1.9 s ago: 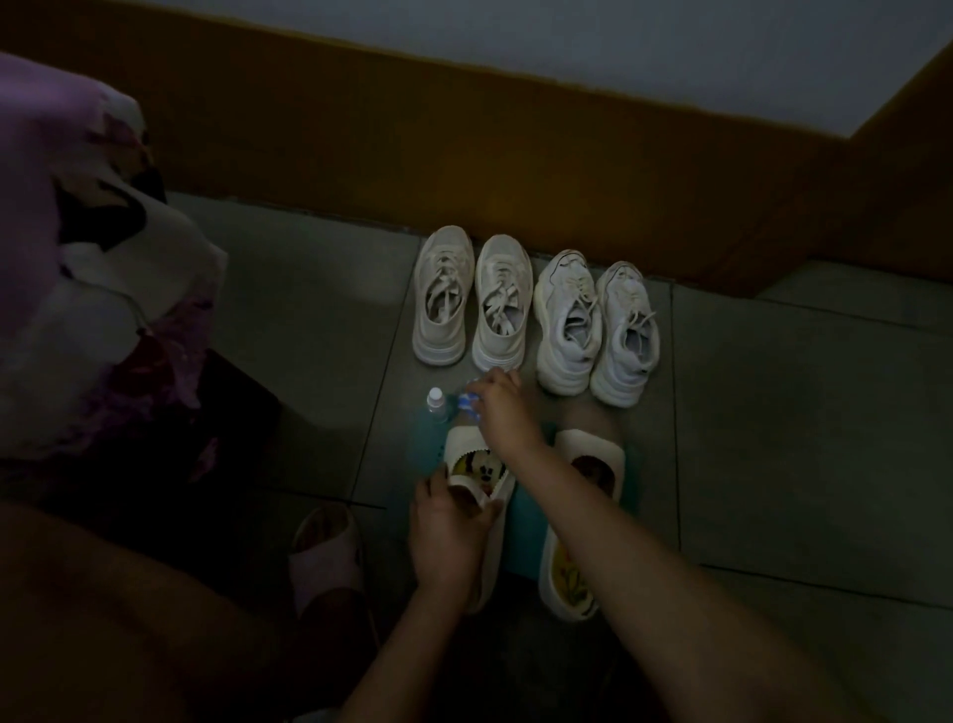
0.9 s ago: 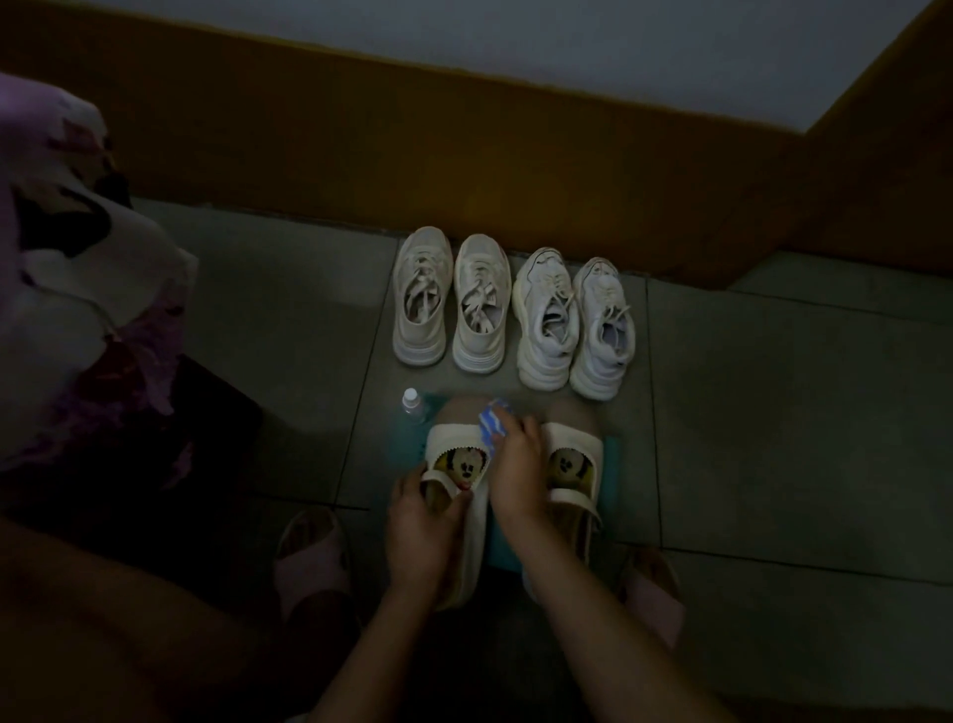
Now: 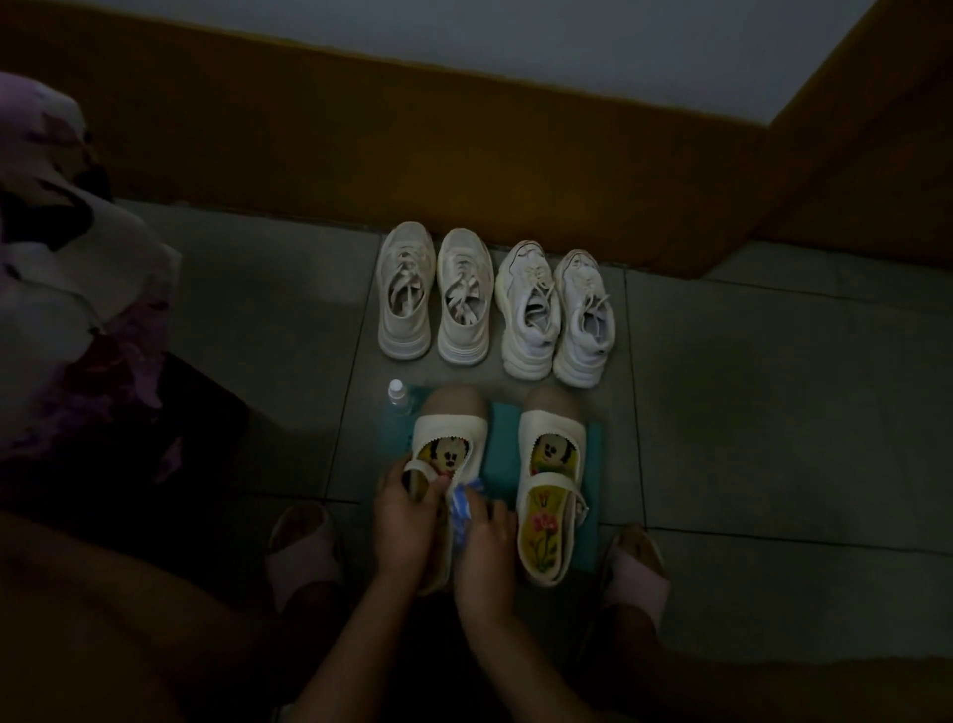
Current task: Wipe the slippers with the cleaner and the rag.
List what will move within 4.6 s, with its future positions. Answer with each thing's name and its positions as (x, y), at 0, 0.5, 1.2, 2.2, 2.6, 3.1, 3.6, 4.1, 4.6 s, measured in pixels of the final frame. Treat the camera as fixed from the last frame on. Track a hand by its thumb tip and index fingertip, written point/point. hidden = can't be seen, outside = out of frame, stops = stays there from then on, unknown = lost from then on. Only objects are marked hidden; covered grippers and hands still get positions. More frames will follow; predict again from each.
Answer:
blue and white rag: (463, 508) (465, 567) (483, 482) (368, 466) (431, 411) (474, 397) (455, 446) (483, 404) (479, 445)
cream strap slipper with cartoon insole: (444, 480) (444, 483) (448, 497) (442, 493) (467, 497) (471, 498) stops
left hand: (445, 477)/(427, 465) (448, 477)/(426, 466) (426, 427)/(446, 434) (370, 445)/(368, 452) (442, 407)/(439, 402) (482, 402)/(488, 396) (460, 455)/(463, 450) (484, 393)/(488, 389) (481, 435)/(489, 421)
right hand: (462, 517)/(469, 473) (462, 579)/(459, 539) (484, 479)/(498, 464) (411, 459)/(483, 389) (436, 456)/(509, 397) (447, 459)/(511, 401) (452, 461)/(511, 411) (442, 460)/(483, 423) (458, 468)/(490, 426)

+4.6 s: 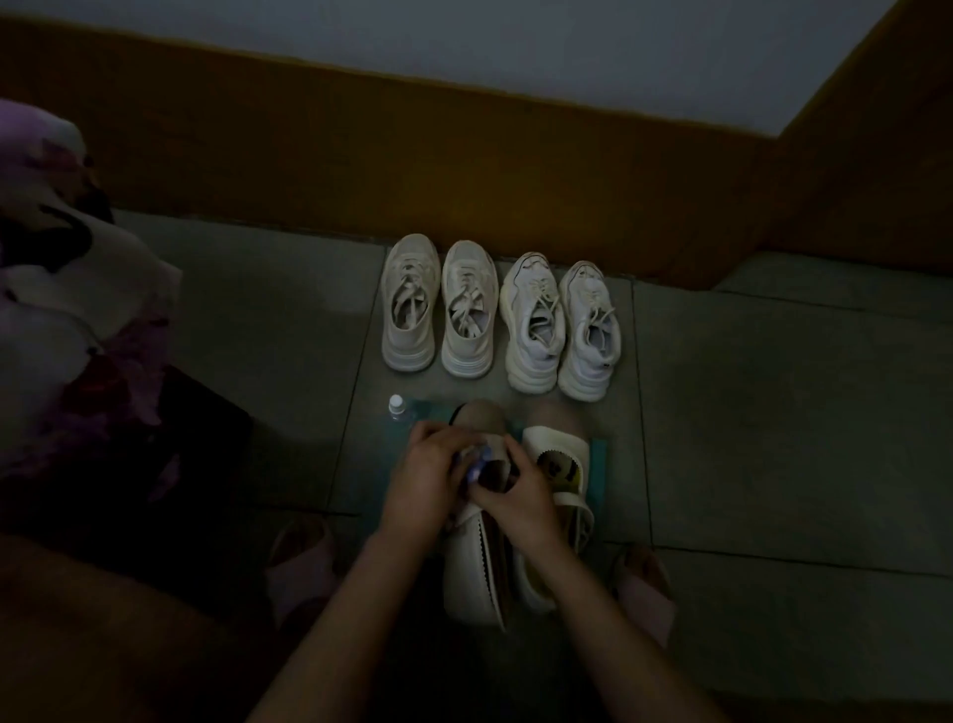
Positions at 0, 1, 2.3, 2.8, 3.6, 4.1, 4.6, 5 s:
blue and white rag: (478, 462) (491, 443) (448, 495) (451, 538) (446, 596) (371, 491) (395, 482) (395, 480)
cream strap slipper with cartoon insole: (478, 517) (477, 514) (476, 515) (474, 512) (464, 514) stops
left hand: (480, 453)/(488, 438) (491, 437)/(504, 430) (447, 496)/(453, 488) (449, 552)/(447, 534) (435, 600)/(448, 596) (377, 484)/(377, 481) (403, 496)/(392, 471) (389, 493)/(397, 479)
right hand: (458, 485)/(491, 442) (450, 479)/(475, 441) (464, 483)/(505, 433) (450, 483)/(499, 437) (441, 477)/(497, 434) (441, 479)/(498, 434) (439, 479)/(498, 434) (433, 472)/(496, 431)

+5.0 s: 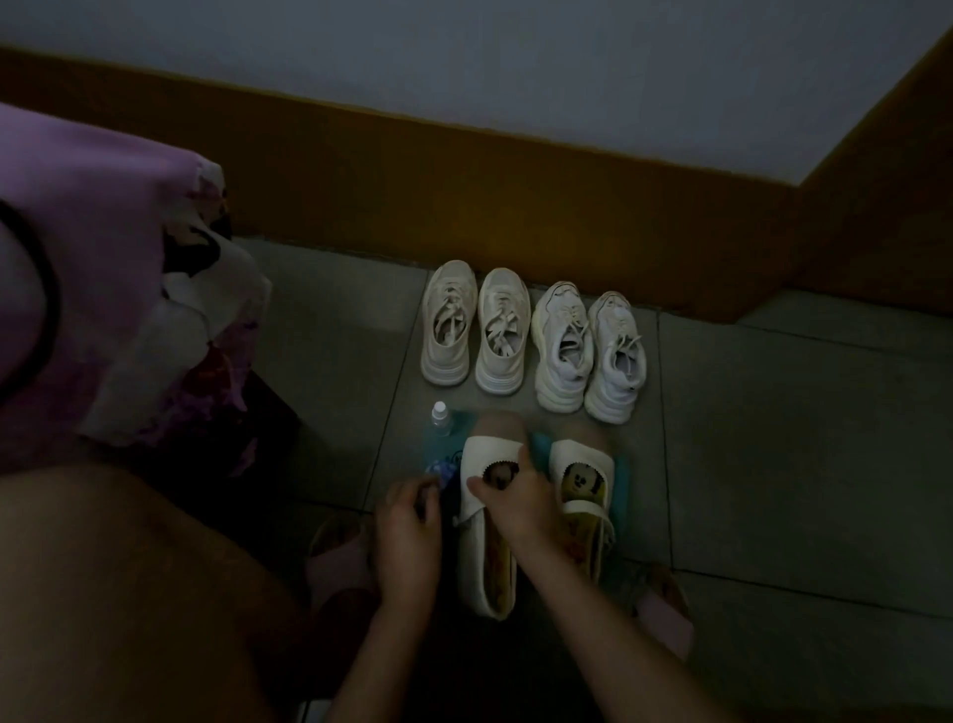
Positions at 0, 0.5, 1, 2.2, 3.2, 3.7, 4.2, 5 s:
blue and white rag: (439, 476) (428, 491) stops
left hand: (431, 488)/(438, 477) (444, 504)/(455, 487) (464, 538)/(457, 540) (461, 552)/(455, 550) (452, 550)/(449, 546) (454, 545)/(452, 549) (455, 541)/(454, 549) (462, 540)/(457, 540)
right hand: (470, 474)/(528, 441) (507, 467)/(512, 461) (473, 568)/(490, 604) (485, 577)/(488, 580) (498, 572)/(504, 571) (484, 573)/(518, 561) (487, 576)/(499, 576) (485, 551)/(489, 573)

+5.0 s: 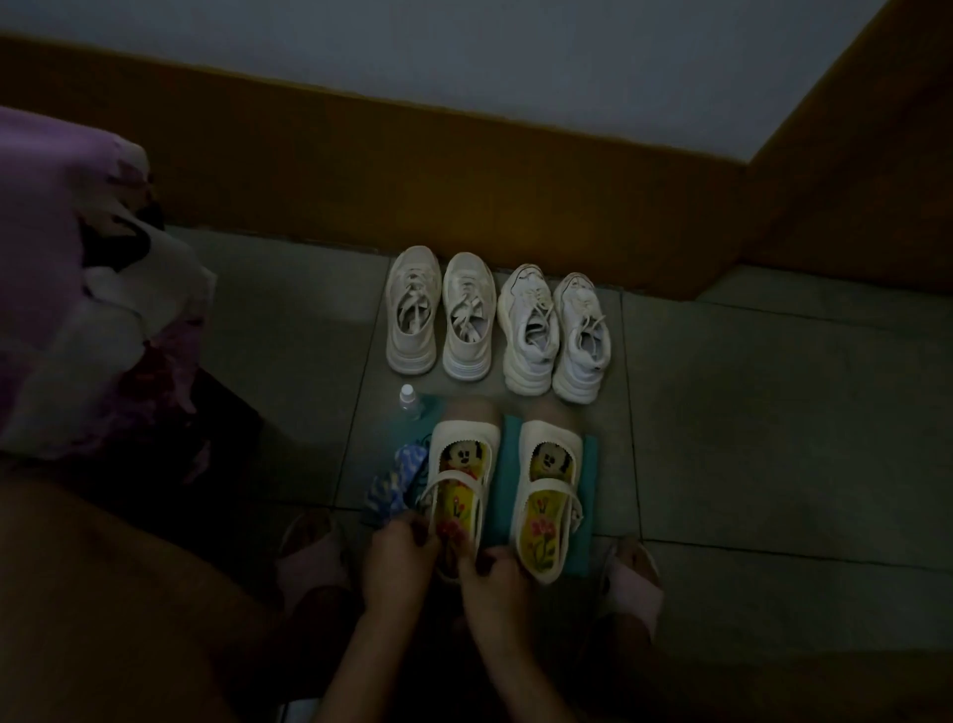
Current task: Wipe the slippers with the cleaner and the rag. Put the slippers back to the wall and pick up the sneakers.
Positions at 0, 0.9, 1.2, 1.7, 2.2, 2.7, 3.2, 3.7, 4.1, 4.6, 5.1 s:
cream strap slipper with cartoon insole: (460, 487) (462, 488) (462, 488) (462, 488) (462, 488) (464, 484) (461, 479) (468, 480) (478, 479) (561, 397) (663, 320)
cream strap slipper with cartoon insole: (546, 490) (551, 491) (551, 491) (549, 492) (548, 492) (546, 491) (545, 494) (548, 495) (563, 494) (654, 416) (723, 345)
left hand: (435, 529)/(430, 529) (537, 542)/(528, 525) (522, 531)/(515, 518) (527, 533)/(521, 521) (525, 532)/(516, 523) (499, 510)/(446, 450) (498, 498)/(437, 442) (495, 494)/(440, 437) (505, 494)/(453, 437) (590, 410)/(535, 365) (692, 328)/(639, 296)
right hand: (458, 539)/(463, 560) (559, 551)/(562, 560) (552, 568)/(569, 560) (554, 562)/(558, 553) (542, 554)/(562, 542) (512, 485)/(592, 462) (506, 505)/(579, 478) (520, 508)/(583, 475) (542, 505)/(597, 474) (631, 418)/(688, 393) (708, 345)/(747, 333)

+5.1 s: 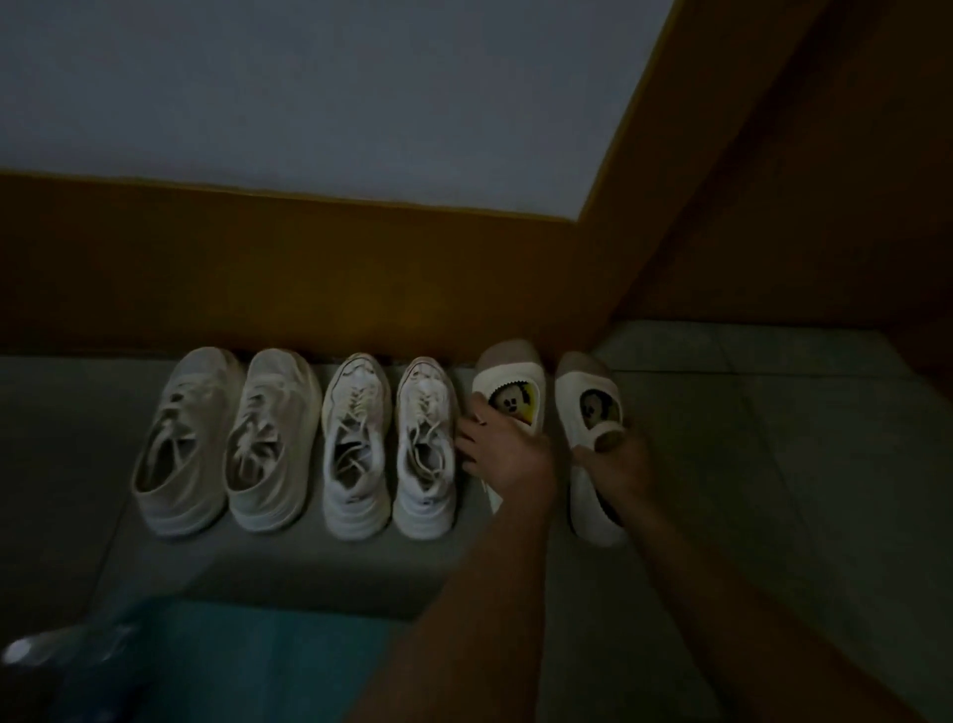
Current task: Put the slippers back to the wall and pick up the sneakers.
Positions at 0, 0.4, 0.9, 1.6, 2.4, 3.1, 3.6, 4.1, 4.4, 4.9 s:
cream strap slipper with cartoon insole: (511, 422) (505, 437) (494, 436) (498, 441) (506, 438) stops
cream strap slipper with cartoon insole: (594, 441) (566, 443) stops
white chunky sneaker with dark trim: (356, 444) (356, 444) (356, 444) (356, 444) (357, 445) (357, 439) (276, 538) outside outside outside
white chunky sneaker with dark trim: (426, 447) (426, 447) (426, 447) (426, 447) (426, 446) (429, 443) (386, 555) outside outside outside
left hand: (542, 433)/(472, 396) (532, 442)/(477, 410) (516, 437)/(466, 410) (509, 397)/(482, 381) (398, 418)/(334, 405) (370, 422)/(344, 412) (291, 525)/(248, 479) outside/(127, 678) outside/(119, 694) outside/(128, 715)
right hand: (571, 449)/(620, 423) (542, 451)/(584, 431) (546, 448)/(590, 423) (549, 412)/(575, 399) (390, 423)/(454, 400) (414, 427)/(457, 402) (350, 540)/(427, 490) outside/(372, 697) outside/(381, 697) outside/(362, 661)

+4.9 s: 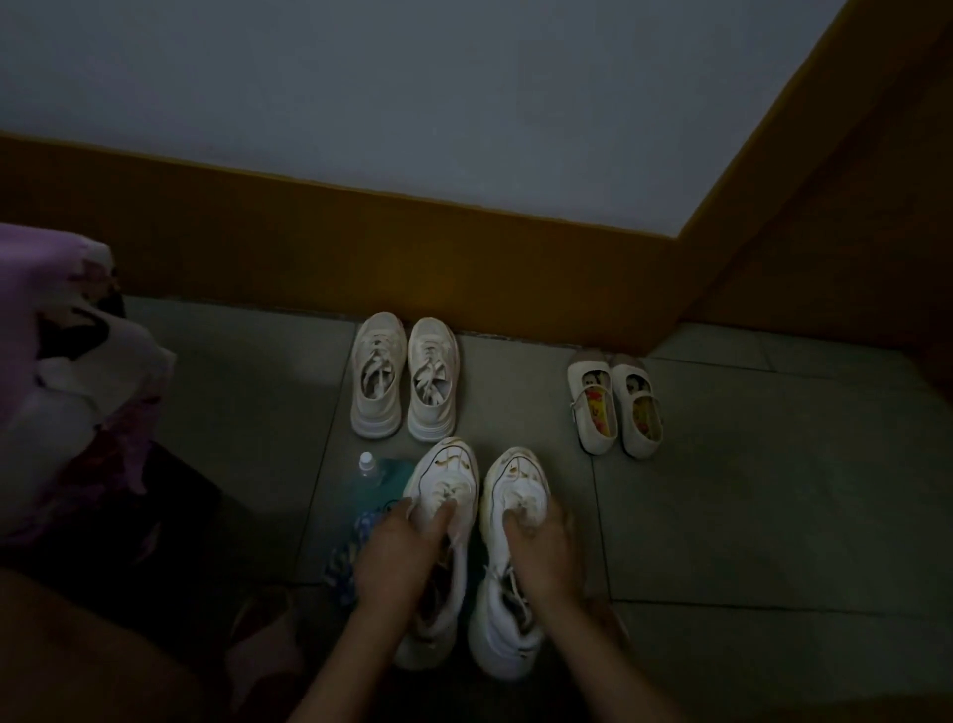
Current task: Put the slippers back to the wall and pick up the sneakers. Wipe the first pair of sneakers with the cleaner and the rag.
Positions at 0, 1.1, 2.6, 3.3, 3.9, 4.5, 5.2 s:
blue and white rag: (353, 555) (368, 481) (392, 469) (389, 471) (378, 470) (372, 470) (340, 460)
small clear spray bottle: (369, 471) (447, 416) (555, 440) (563, 445) (486, 426) (498, 417) (462, 394)
left hand: (449, 500)/(419, 502) (372, 477)/(376, 484) (397, 463)/(398, 469) (392, 466)/(396, 468) (381, 466)/(386, 469) (373, 467)/(374, 472) (340, 458)/(345, 462)
right hand: (505, 509)/(546, 493) (453, 396)/(436, 378) (533, 425)/(548, 459) (540, 432)/(558, 465) (456, 418)/(485, 442) (470, 402)/(486, 428) (441, 399)/(443, 397)

